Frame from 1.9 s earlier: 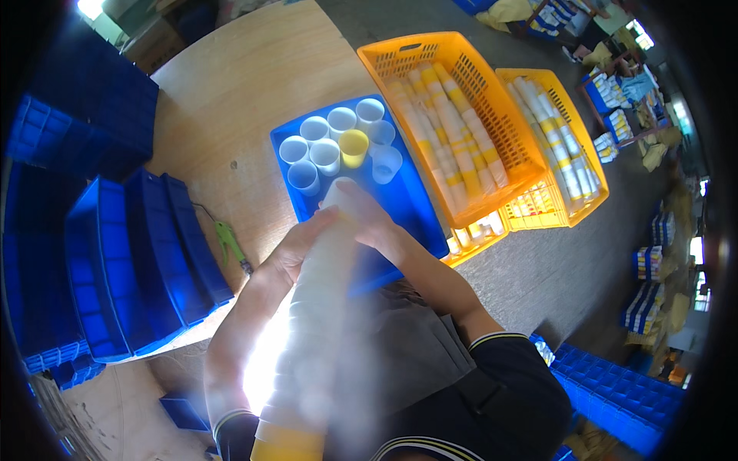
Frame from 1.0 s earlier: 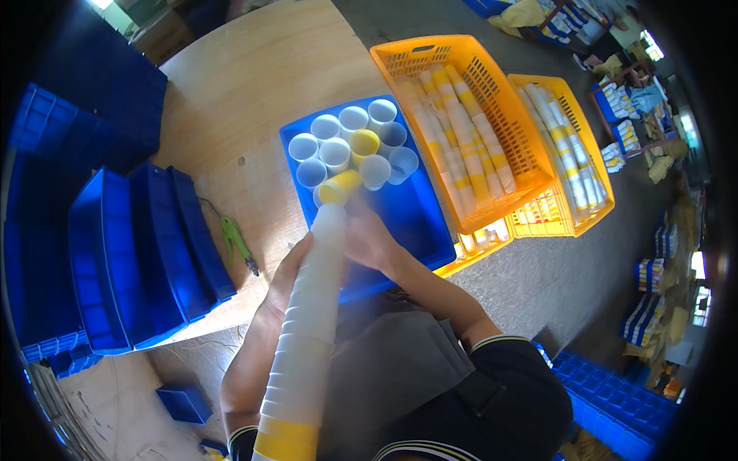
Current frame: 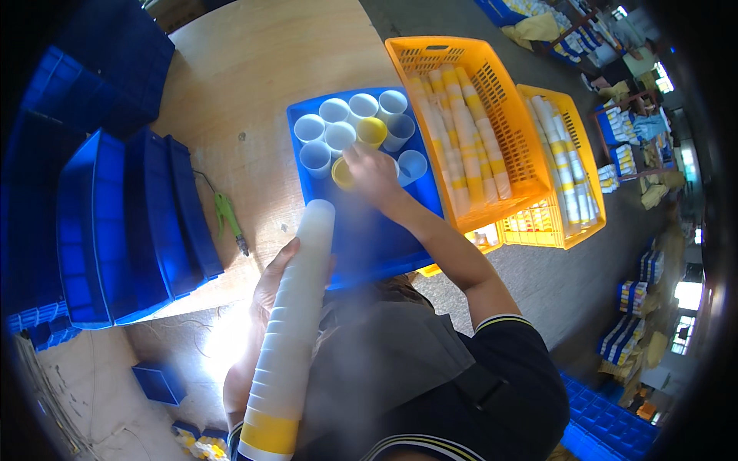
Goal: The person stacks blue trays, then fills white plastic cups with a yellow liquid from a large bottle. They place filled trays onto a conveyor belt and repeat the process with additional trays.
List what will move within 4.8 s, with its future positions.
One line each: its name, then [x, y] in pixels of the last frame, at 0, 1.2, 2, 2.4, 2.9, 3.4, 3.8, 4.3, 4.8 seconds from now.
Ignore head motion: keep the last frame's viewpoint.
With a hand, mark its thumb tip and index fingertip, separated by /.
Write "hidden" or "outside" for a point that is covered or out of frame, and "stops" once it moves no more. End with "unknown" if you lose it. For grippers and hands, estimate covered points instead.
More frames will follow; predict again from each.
stack of white and yellow plastic cups: [294, 319] [321, 304] [363, 325] [357, 332] [330, 336] [336, 332] [336, 323] [336, 327] [345, 336]
white plastic cup: hidden hidden hidden hidden hidden [385, 234] [424, 213] stops
white plastic cup: hidden hidden hidden hidden hidden hidden hidden [383, 234] [395, 220]
left hand: [293, 240]/[322, 247] [326, 231]/[363, 240] [369, 251]/[391, 258] [362, 260]/[379, 273] [339, 280]/[357, 294] [340, 284]/[361, 296] [362, 285]/[362, 294] [347, 279]/[359, 286] [357, 305]/[359, 300]
right hand: [353, 165]/[351, 160] [385, 203]/[368, 199] [403, 202]/[380, 203] [376, 201]/[354, 214] [354, 226]/[334, 243] [369, 256]/[362, 244] [369, 249]/[350, 258] [389, 221]/[363, 228] [366, 236]/[345, 248]

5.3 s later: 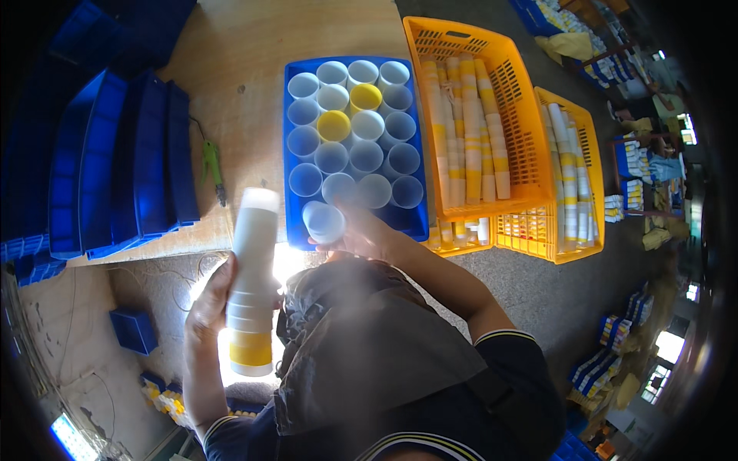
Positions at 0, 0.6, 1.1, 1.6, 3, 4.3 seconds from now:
stack of white and yellow plastic cups: [253, 282] [269, 259] [292, 273] [237, 233] [247, 292] [380, 94]
blue plastic tray: [354, 152] [354, 152] [354, 152] [354, 152] [354, 152] [302, 263]
yellow plastic cup: [333, 126] [333, 126] [333, 126] [333, 126] [333, 126] [287, 244]
white plastic cup: [367, 127] [367, 127] [367, 127] [367, 127] [367, 127] [317, 256]
white plastic cup: [324, 221] [297, 201] [297, 201] [297, 201] hidden hidden
left hand: [228, 259]/[265, 255] [265, 250]/[302, 237] [300, 284]/[315, 244] [237, 243]/[266, 221] [254, 313]/[249, 262] [272, 332]/[274, 329]
right hand: [340, 198]/[322, 216] [395, 224]/[424, 190] [336, 254]/[325, 236] [363, 244]/[371, 202] [306, 203]/[289, 175] [388, 99]/[393, 73]

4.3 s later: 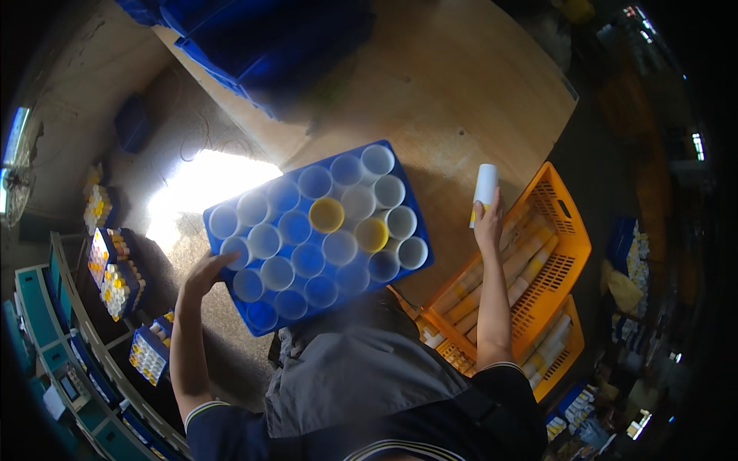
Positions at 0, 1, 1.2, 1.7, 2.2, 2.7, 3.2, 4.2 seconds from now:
stack of white and yellow plastic cups: [484, 194] [300, 238] hidden hidden hidden hidden hidden hidden
blue plastic tray: [317, 236] [184, 348] [175, 328] [159, 275] [143, 259] [132, 258] stops
green air blow gun: hidden [182, 179] [160, 300] [147, 242] [126, 189] [110, 213] [103, 239] [132, 217]
yellow plastic cup: [326, 214] [171, 335] [162, 309] [151, 254] [137, 243] [126, 241] stops
left hand: [239, 252]/[239, 251] [209, 379]/[218, 384] [196, 354]/[205, 361] [174, 308]/[181, 313] [157, 301]/[166, 310] [147, 294]/[149, 301] [143, 288]/[141, 300] [148, 294]/[155, 300]
right hand: [483, 201]/[505, 189] [205, 177]/[213, 172] [183, 292]/[182, 278] [164, 240]/[173, 223] [136, 191]/[149, 178] [122, 215]/[132, 202] [117, 236]/[123, 228] [143, 218]/[154, 205]

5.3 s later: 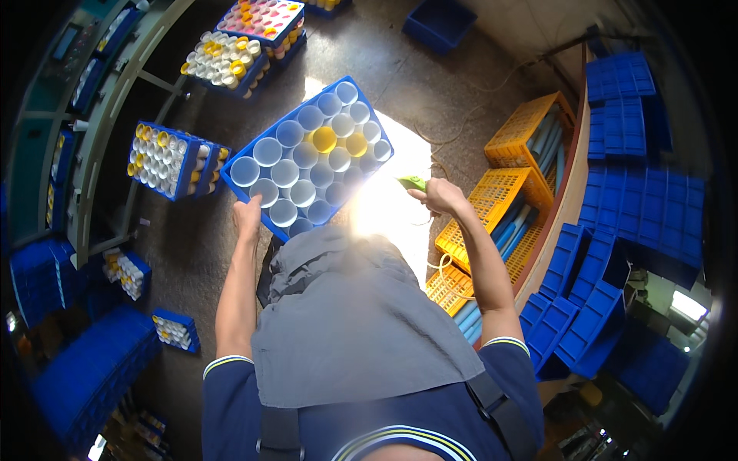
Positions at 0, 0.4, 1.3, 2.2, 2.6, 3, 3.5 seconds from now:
blue plastic tray: [308, 159] [295, 109] [304, 7] outside outside outside hidden
green air blow gun: [413, 183] [377, 160] [407, 6] outside outside [374, 2] [344, 122]
yellow plastic cup: [324, 139] [312, 82] outside outside outside outside hidden
left hand: [260, 193]/[259, 205] [259, 132]/[253, 144] [255, 26]/[247, 40] [200, 17]/[203, 22] outside [260, 2]/[259, 6] [311, 49]/[305, 51]
right hand: [409, 189]/[429, 201] [371, 164]/[394, 171] outside/[419, 3] outside outside outside [334, 111]/[344, 119]

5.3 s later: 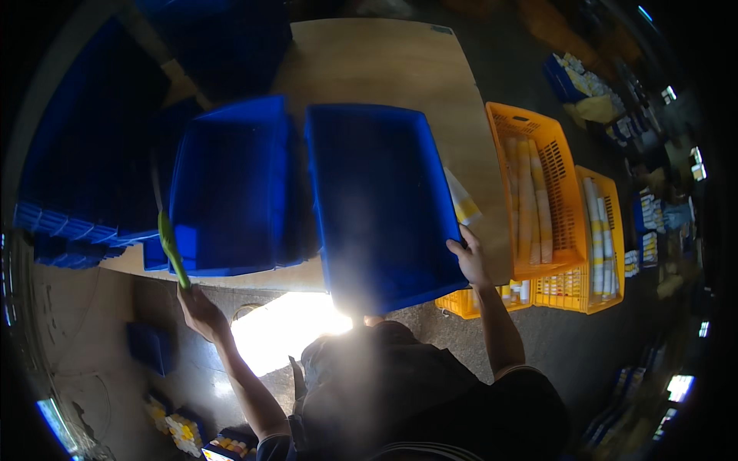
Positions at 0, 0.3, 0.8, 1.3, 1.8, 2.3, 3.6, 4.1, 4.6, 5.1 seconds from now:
stack of white and yellow plastic cups: [460, 198] [460, 198] [417, 185] [360, 187] [336, 192] [340, 208] hidden hidden hidden hidden
green air blow gun: [170, 242] [259, 180] stops
blue plastic tray: [381, 207] [371, 224] [372, 219] [372, 219] [372, 219] [372, 219] [365, 219] [421, 218] [428, 220] [428, 220]
long stack of white and yellow plastic cups: hidden hidden hidden hidden hidden hidden [480, 199] [512, 202] [410, 144] [360, 312]
yellow plastic cup: hidden hidden hidden hidden hidden [341, 179] [436, 161] stops
left hand: [195, 294]/[185, 288] [243, 231]/[235, 219] [384, 231]/[386, 193] [331, 202]/[345, 182] [315, 192]/[317, 180] [314, 216]/[308, 229] [392, 221]/[382, 224] [459, 241]/[445, 226] [493, 203]/[515, 200] [414, 234]/[439, 240]
right hand: [446, 237]/[446, 221] [433, 240]/[436, 233] [417, 178]/[421, 178] [388, 174]/[359, 187] [347, 176]/[333, 183] [349, 170]/[339, 175] [471, 256]/[486, 251] [513, 243]/[512, 239] [499, 274]/[510, 244] [463, 224]/[447, 201]

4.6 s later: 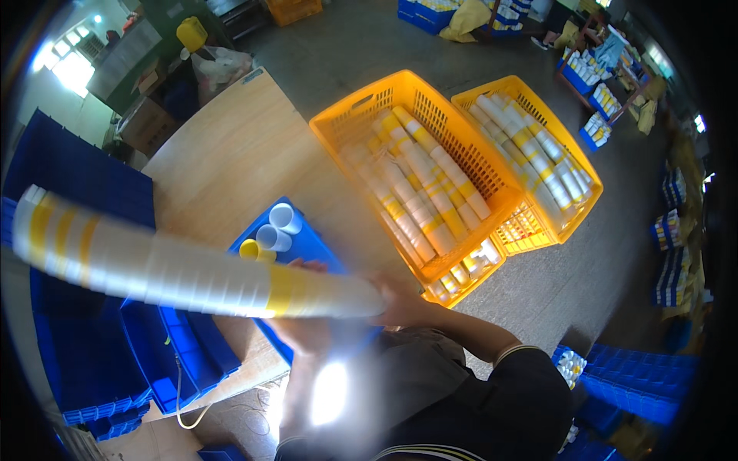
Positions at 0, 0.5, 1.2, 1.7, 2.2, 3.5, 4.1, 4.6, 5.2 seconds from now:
long stack of white and yellow plastic cups: [202, 274] [271, 398] [297, 391] [306, 381] [308, 392] [312, 404] [311, 415] [329, 420] [342, 436]
yellow plastic cup: hidden hidden hidden hidden hidden hidden hidden [312, 338] [293, 318]
left hand: [259, 297]/[293, 267] [248, 338]/[274, 329] [255, 314]/[286, 314] [262, 310]/[294, 308] [257, 327]/[285, 320] [271, 342]/[292, 343] [272, 360]/[299, 358] [294, 355]/[317, 354] [300, 385]/[329, 385]
right hand: [362, 318]/[359, 281] [268, 315]/[256, 296] [272, 282]/[272, 294] [286, 264]/[279, 277] [277, 302]/[275, 308] [279, 313]/[278, 313] [296, 326]/[294, 331] [317, 305]/[311, 320] [308, 350]/[308, 362]

